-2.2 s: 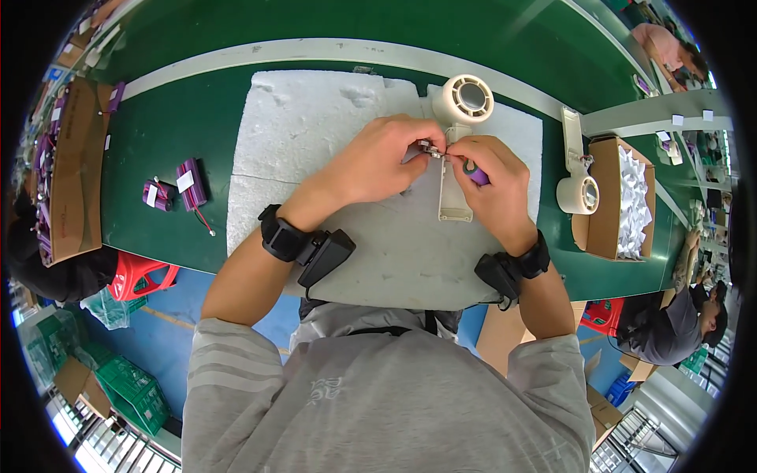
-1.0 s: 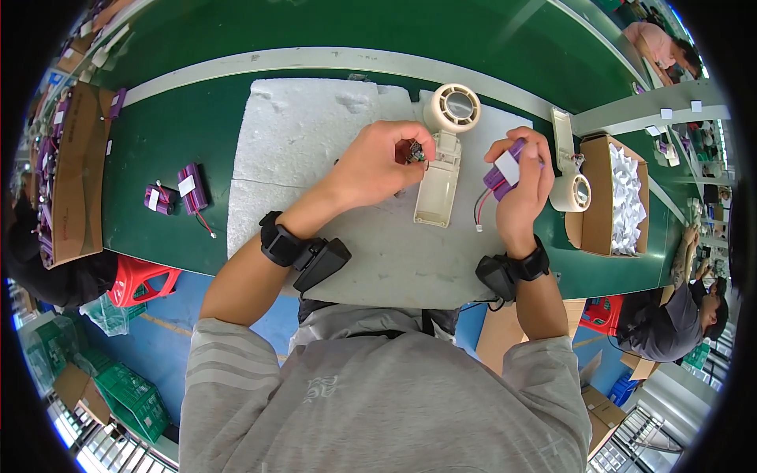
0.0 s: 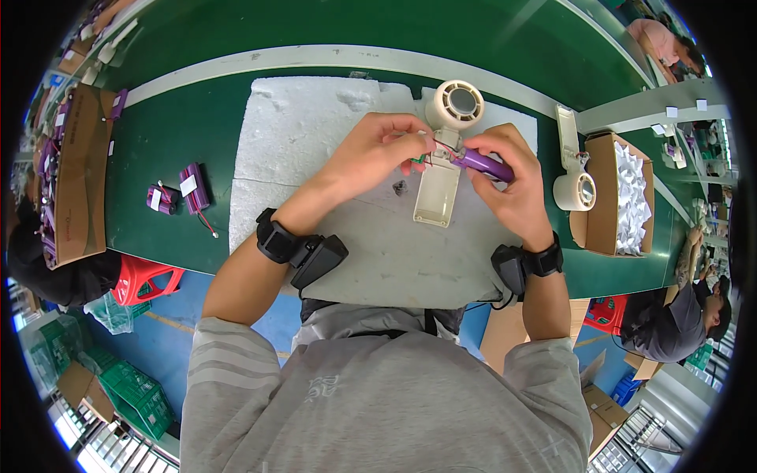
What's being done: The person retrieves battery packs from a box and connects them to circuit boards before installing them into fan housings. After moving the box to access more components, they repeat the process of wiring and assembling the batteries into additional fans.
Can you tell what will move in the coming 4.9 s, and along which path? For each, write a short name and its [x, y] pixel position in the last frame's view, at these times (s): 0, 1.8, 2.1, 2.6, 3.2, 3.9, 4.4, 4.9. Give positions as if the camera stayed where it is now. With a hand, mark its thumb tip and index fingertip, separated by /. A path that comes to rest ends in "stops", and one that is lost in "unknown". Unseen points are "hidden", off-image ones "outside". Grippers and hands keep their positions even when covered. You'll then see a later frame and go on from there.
purple battery pack: [486, 166] [472, 181] [475, 179] [476, 181] [477, 170] [478, 170] [487, 168] [484, 174]
small green circuit board: [419, 158] [425, 148] [425, 148] [426, 144] [440, 147] [449, 153] [446, 149] [444, 155]
left hand: [433, 135]/[433, 149] [417, 167]/[430, 142] [417, 169]/[431, 145] [421, 166]/[435, 140] [419, 158]/[439, 135] [426, 162]/[437, 141] [432, 171]/[444, 140] [431, 170]/[443, 144]
right hand: [473, 172]/[474, 146] [440, 172]/[439, 164] [443, 169]/[442, 162] [444, 167]/[442, 162] [442, 158]/[452, 136] [442, 158]/[452, 132] [454, 154]/[460, 139] [452, 160]/[455, 144]

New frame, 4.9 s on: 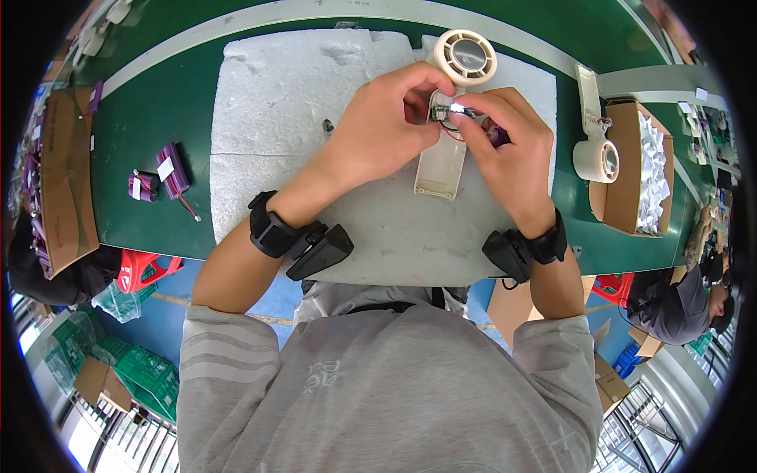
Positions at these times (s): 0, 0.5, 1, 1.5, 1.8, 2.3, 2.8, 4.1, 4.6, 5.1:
cream handheld fan housing: [453, 109] [450, 111] [454, 119] [450, 120] [446, 124] [451, 119] [447, 119] [449, 124] [443, 122] [440, 125]
purple battery pack: [498, 135] [490, 139] [499, 175] [491, 174] [486, 183] [485, 175] [482, 180] [491, 203] [446, 235] [419, 223]
small green circuit board: [451, 112] [449, 110] [457, 126] [454, 119] [451, 124] [453, 122] [452, 123] [455, 127] [455, 125] [462, 130]
left hand: [435, 129]/[448, 99] [435, 120]/[452, 97] [433, 126]/[464, 116] [436, 132]/[463, 113] [439, 134]/[465, 116] [435, 134]/[465, 113] [438, 136]/[465, 115] [447, 141]/[469, 115] stops
right hand: [460, 118]/[463, 100] [459, 118]/[463, 103] [471, 167]/[470, 130] [517, 166]/[519, 148] [505, 170]/[510, 165] [508, 165]/[514, 165] [505, 167]/[507, 165] [486, 192]/[478, 132] [475, 258]/[460, 148] [451, 231]/[448, 164]

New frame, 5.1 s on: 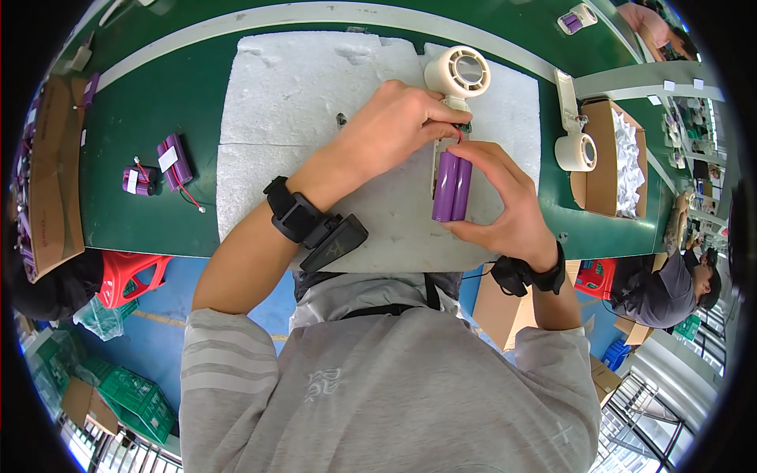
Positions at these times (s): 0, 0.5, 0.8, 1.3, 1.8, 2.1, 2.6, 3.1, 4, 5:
cream handheld fan housing: [454, 114] [455, 112] [456, 111] [459, 111] [460, 107] [466, 108] [477, 45] [587, 15] stops
purple battery pack: [452, 187] [450, 174] [452, 167] [452, 164] [451, 159] [449, 162] [457, 99] outside stops
cream handheld fan housing: [571, 124] [571, 124] [571, 124] [571, 124] [571, 124] [571, 124] [571, 124] [567, 94] [458, 100] [449, 110]
purple battery pack: [174, 161] [174, 161] [174, 161] [174, 161] [174, 161] [174, 161] [174, 161] [174, 161] [177, 147] [497, 128]
left hand: [451, 134]/[465, 117] [449, 129]/[463, 118] [447, 129]/[461, 119] [447, 128]/[463, 117] [441, 156]/[458, 122] [439, 154]/[460, 117] [440, 119]/[454, 65] [440, 95]/[446, 63] [184, 133]/[180, 111] [427, 124]/[433, 110]
right hand: [453, 218]/[452, 154] [454, 208]/[454, 159] [457, 200]/[457, 157] [455, 202]/[454, 154] [453, 184]/[461, 129] [453, 189]/[458, 133] [460, 122]/[476, 72] [562, 95]/[574, 71] [469, 105]/[455, 96] [452, 118]/[453, 107]

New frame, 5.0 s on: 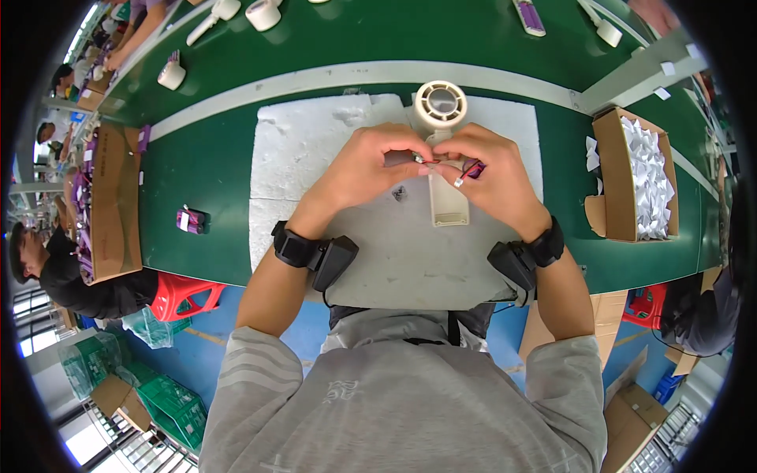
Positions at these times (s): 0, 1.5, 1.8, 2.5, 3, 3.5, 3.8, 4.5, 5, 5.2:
purple battery pack: [473, 169] [472, 170] [462, 166] [464, 174] [465, 174] [464, 176] [456, 176] [459, 171] [471, 174] [470, 173]
small green circuit board: [420, 158] [414, 164] [409, 156] [412, 155] [419, 152] [423, 149] [432, 153] [437, 158] [437, 160] [435, 164]
left hand: [422, 172]/[426, 158] [433, 185]/[428, 174] [440, 163]/[429, 164] [420, 177]/[432, 153] [413, 175]/[426, 149] [415, 169]/[426, 143] [416, 163]/[433, 133] [412, 169]/[425, 153] [429, 179]/[437, 146] [428, 181]/[434, 154]
right hand: [442, 163]/[442, 152] [456, 166]/[442, 147] [453, 154]/[438, 135] [437, 176]/[441, 173] [440, 176]/[442, 174] [439, 172]/[441, 171] [438, 161]/[440, 136] [431, 167]/[438, 142] [446, 165]/[448, 145] [447, 169]/[445, 153]

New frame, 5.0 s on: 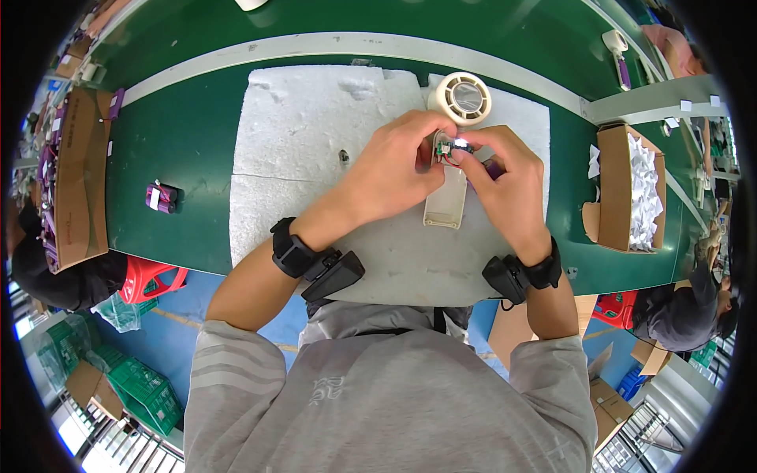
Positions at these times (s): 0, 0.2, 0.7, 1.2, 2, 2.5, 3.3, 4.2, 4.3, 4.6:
purple battery pack: [493, 169] [492, 169] [490, 169] [488, 172] [496, 203] [493, 182] stops
cream handheld fan housing: hidden hidden hidden hidden hidden outside [583, 158] [589, 178] stops
left hand: [438, 166]/[451, 133] [438, 169]/[448, 141] [439, 167]/[440, 143] [437, 165]/[441, 141] [444, 166]/[466, 149] [447, 170]/[461, 154] [445, 166]/[468, 148] stops
right hand: [458, 154]/[464, 134] [458, 159]/[460, 141] [460, 155]/[461, 137] [462, 156]/[462, 139] [475, 195]/[484, 163] [535, 89]/[543, 67] [591, 195]/[589, 160] [507, 191]/[510, 185] stops

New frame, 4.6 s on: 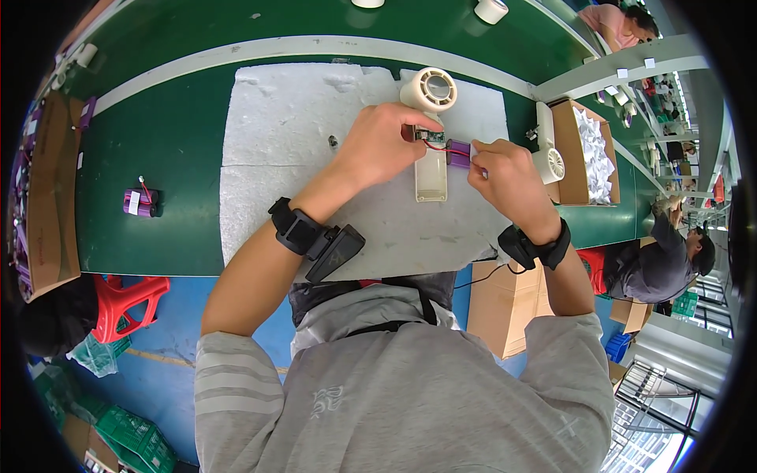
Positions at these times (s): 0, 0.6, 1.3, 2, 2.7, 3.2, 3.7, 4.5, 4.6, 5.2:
cream handheld fan housing: [429, 130] [429, 129] [425, 129] [408, 114] stops
purple battery pack: [465, 155] [462, 156] [466, 154] [451, 170] [459, 151] [415, 169] [413, 161] stops
small green circuit board: [429, 136] [429, 137] [424, 136] [410, 120] [415, 120] stops
left hand: [417, 147]/[438, 130] [420, 147]/[435, 130] [418, 146]/[433, 129] [397, 131]/[414, 112] [404, 131]/[416, 114] [404, 124]/[416, 113] [405, 125]/[416, 116] [402, 126]/[413, 115] stops
right hand: [475, 166]/[480, 160] [475, 163]/[480, 155] [580, 151]/[585, 130] [471, 189]/[422, 127] [469, 191]/[438, 115] [418, 197]/[410, 144] [417, 192]/[415, 149] [417, 186]/[421, 153] stops

